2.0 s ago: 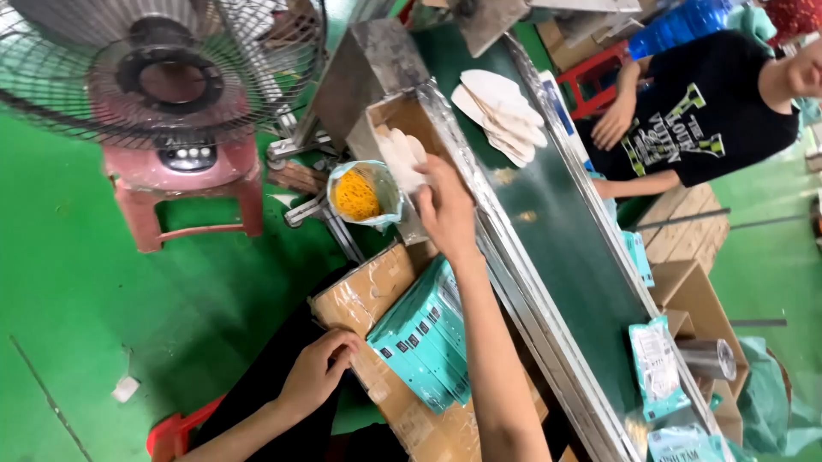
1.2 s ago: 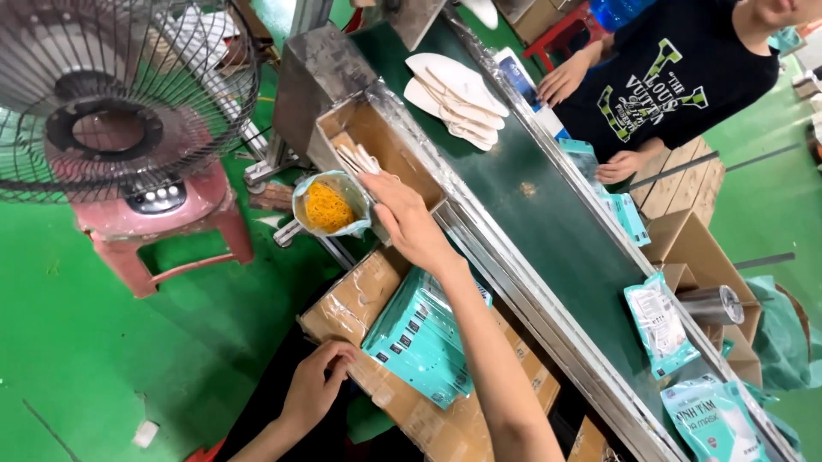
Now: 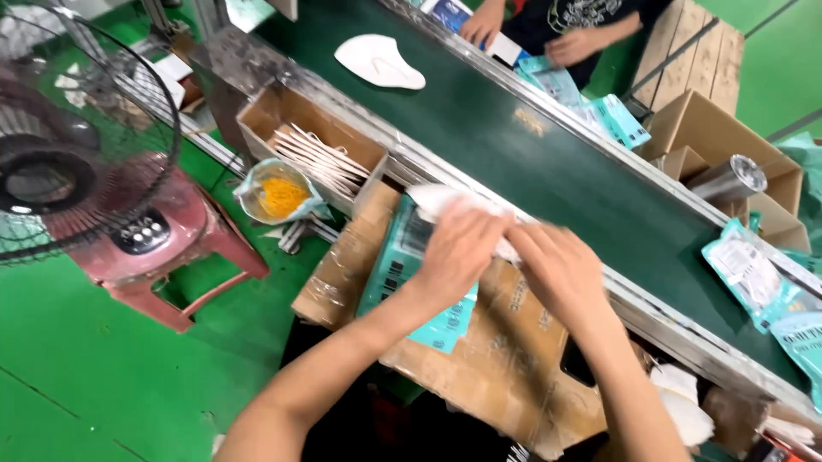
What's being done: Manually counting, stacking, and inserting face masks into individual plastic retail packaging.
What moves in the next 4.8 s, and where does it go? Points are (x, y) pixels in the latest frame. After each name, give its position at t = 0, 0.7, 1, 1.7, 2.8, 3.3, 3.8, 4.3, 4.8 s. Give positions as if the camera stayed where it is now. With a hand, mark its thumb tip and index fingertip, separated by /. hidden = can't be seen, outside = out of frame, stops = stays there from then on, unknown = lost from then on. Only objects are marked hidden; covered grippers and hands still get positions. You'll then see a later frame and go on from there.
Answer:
stack of white face masks: (469, 216) (545, 353) (530, 348) (435, 323) (437, 318) (371, 306) (522, 347) (566, 364) (508, 320)
teal plastic mask pouch: (417, 250) (417, 250) (417, 250) (417, 250) (417, 250) (417, 250) (417, 250) (417, 250) (442, 252)
left hand: (490, 243)/(509, 211) (516, 370)/(523, 327) (490, 336)/(500, 325) (409, 306)/(439, 304) (398, 313)/(420, 307) (340, 303)/(354, 286) (497, 372)/(489, 296) (533, 381)/(551, 336) (444, 281)/(447, 282)
right hand: (526, 256)/(509, 225) (520, 375)/(546, 343) (615, 386)/(611, 360) (506, 323)/(498, 303) (474, 321)/(469, 311) (438, 267)/(430, 237) (500, 365)/(522, 332) (547, 384)/(556, 369) (520, 317)/(517, 297)

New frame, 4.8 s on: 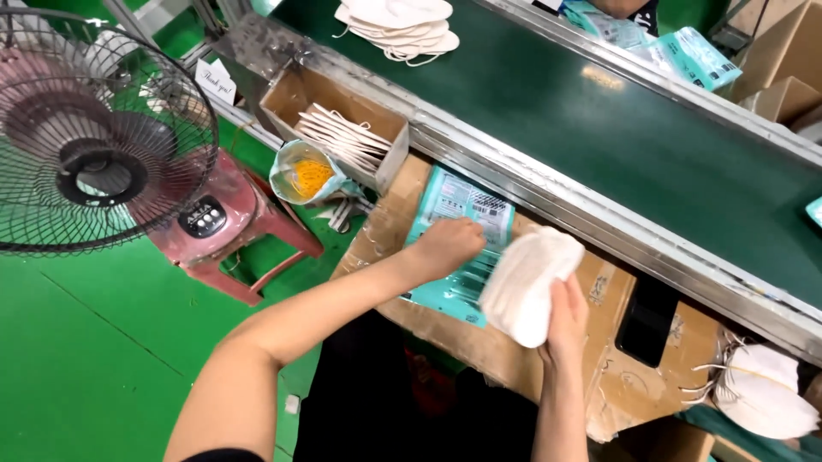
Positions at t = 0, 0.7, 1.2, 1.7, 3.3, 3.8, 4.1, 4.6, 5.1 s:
stack of white face masks: (529, 285) (521, 318) (493, 276) (346, 254) (370, 278) (324, 287) (307, 299) (327, 292) (354, 307)
teal plastic mask pouch: (467, 216) (520, 257) (476, 206) (290, 215) (338, 223) (272, 250) (241, 269) (261, 265) (296, 274)
single white face mask: hidden (504, 68) (504, 68) (525, 67) (763, 368) (686, 362) stops
single white face mask: hidden hidden hidden hidden hidden hidden (358, 152) (581, 52) (541, 83)
left hand: (467, 246)/(470, 247) (512, 267)/(521, 255) (474, 273)/(463, 243) (323, 252)/(306, 227) (333, 289)/(331, 272) (305, 283)/(284, 261) (281, 299)/(263, 277) (302, 290)/(289, 270) (332, 300)/(312, 276)
right hand: (554, 281)/(553, 258) (540, 304)/(550, 300) (516, 268)/(532, 249) (478, 113)/(474, 107) (758, 402)/(806, 404) (567, 258)/(576, 242) (375, 158)/(374, 152) (620, 74)/(616, 70) (622, 59)/(607, 39)

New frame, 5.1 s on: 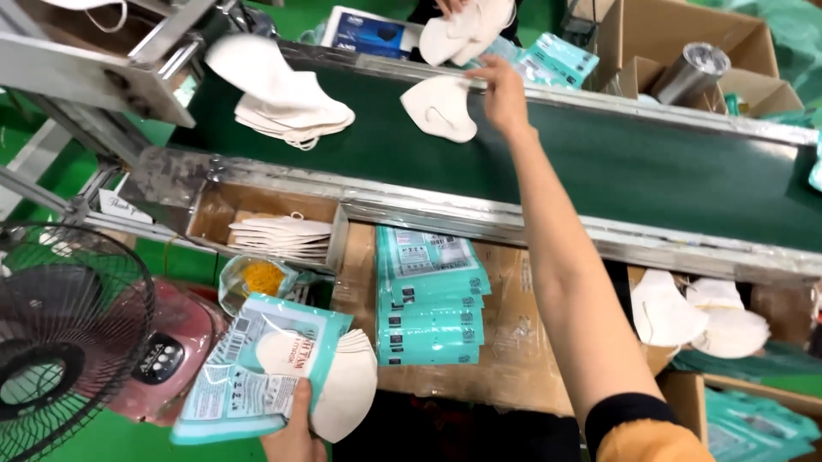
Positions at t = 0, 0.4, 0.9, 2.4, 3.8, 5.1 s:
stack of white face masks: (331, 379) (411, 355) (534, 391) (545, 315) (551, 435) (718, 224)
teal plastic mask pouch: (261, 370) (342, 326) (474, 338) (533, 306) (548, 421) (713, 234)
stack of white face masks: (293, 112) (293, 112) (293, 112) (293, 112) (293, 112) (439, 112)
left hand: (306, 381)/(277, 363) (352, 372)/(333, 346) (445, 391)/(427, 356) (552, 451)/(552, 421) (514, 383)/(515, 372) (425, 136)/(424, 117)
right hand: (493, 79)/(475, 66) (506, 273)/(503, 258) (587, 315)/(624, 294) (546, 367)/(534, 354) (566, 367)/(569, 370) (579, 325)/(580, 304)

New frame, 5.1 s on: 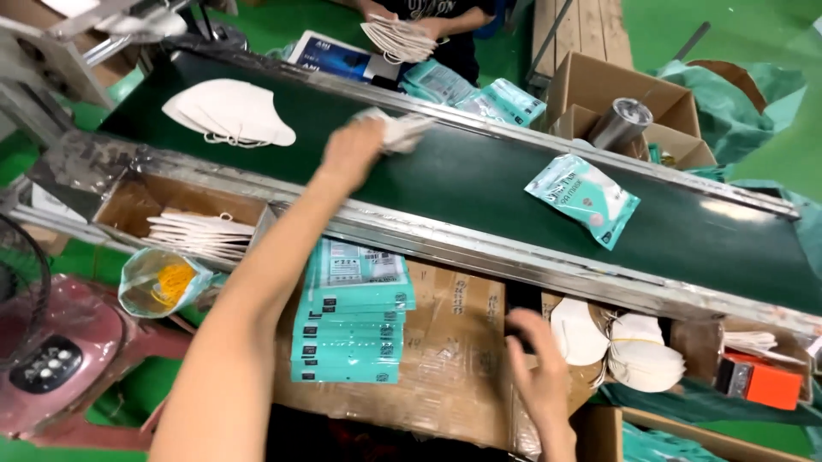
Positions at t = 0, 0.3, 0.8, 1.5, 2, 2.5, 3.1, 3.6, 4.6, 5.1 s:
stack of white face masks: (396, 131) (528, 343) (500, 373) (508, 365) (431, 326) (411, 351) (455, 345) (517, 318) (441, 438) (453, 386)
teal plastic mask pouch: (362, 273) (362, 273) (362, 273) (362, 273) (358, 272) (388, 285) (439, 279) (511, 317) (451, 421) (465, 375)
left hand: (380, 152)/(380, 133) (488, 344)/(505, 306) (476, 403)/(472, 336) (466, 372)/(469, 336) (360, 288)/(363, 290) (386, 305)/(386, 303) (430, 345)/(423, 326) (476, 439)/(482, 428) (427, 384)/(421, 387) (449, 361)/(447, 352)
right hand: (508, 340)/(510, 319) (512, 355)/(539, 324) (485, 395)/(527, 344) (519, 376)/(528, 355) (455, 312)/(450, 297) (428, 333)/(436, 326) (467, 342)/(482, 320) (508, 370)/(502, 349) (529, 371)/(529, 366) (486, 359)/(494, 350)

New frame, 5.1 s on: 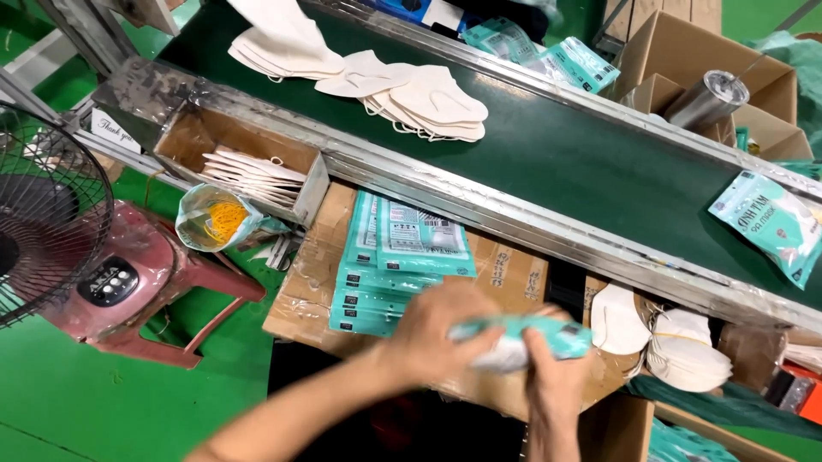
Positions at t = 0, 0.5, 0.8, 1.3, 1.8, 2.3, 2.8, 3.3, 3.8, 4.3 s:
stack of white face masks: (507, 349) (677, 221) stops
teal plastic mask pouch: (520, 340) (676, 219) stops
stack of white face masks: (430, 103) (430, 103) (438, 84) (601, 330) (560, 353) (545, 349) (553, 363) (556, 357) (571, 374) (583, 371)
left hand: (499, 328)/(498, 319) (364, 96)/(377, 66) (413, 108)/(430, 88) (525, 314)/(549, 288) (524, 373)/(530, 318) (528, 371)/(521, 340) (514, 346)/(516, 342) (497, 331)/(504, 327) (518, 377)/(547, 338) (530, 381)/(532, 359)
right hand: (533, 332)/(542, 324) (550, 301)/(560, 283) (542, 319)/(541, 307) (558, 339)/(624, 312) (524, 371)/(579, 324) (551, 356)/(553, 355) (607, 377)/(596, 358) (627, 387)/(608, 361) (558, 382)/(610, 354) (569, 381)/(570, 362)

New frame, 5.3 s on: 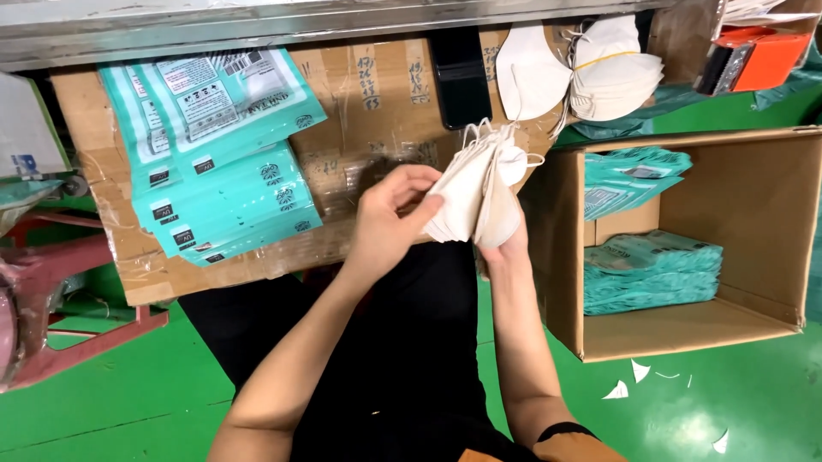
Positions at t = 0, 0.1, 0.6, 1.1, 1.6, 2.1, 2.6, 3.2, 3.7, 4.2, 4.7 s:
stack of white face masks: (478, 190) (476, 193) (477, 192) (438, 183) (452, 164) (351, 163) (337, 188) (372, 163) (406, 126) (383, 226) (386, 270)
teal plastic mask pouch: (227, 100) (227, 100) (227, 100) (227, 100) (227, 100) (222, 110) (213, 115) (303, 100) (390, 131) (385, 236) (385, 263)
left hand: (441, 203)/(438, 178) (436, 198)/(436, 178) (427, 198)/(432, 177) (431, 213)/(403, 121) (353, 156)/(352, 128) (255, 138)/(258, 136) (262, 147)/(257, 141) (340, 181)/(324, 158) (420, 292)/(423, 270) (301, 273)/(296, 250) (320, 267)/(311, 256)
right hand: (496, 181)/(479, 165) (502, 180)/(483, 163) (504, 178)/(486, 160) (425, 203)/(467, 136) (472, 165)/(472, 152) (379, 134)/(372, 122) (344, 155)/(351, 145) (380, 152)/(400, 121) (431, 176)/(434, 138) (450, 203)/(473, 168) (452, 173)/(448, 167)

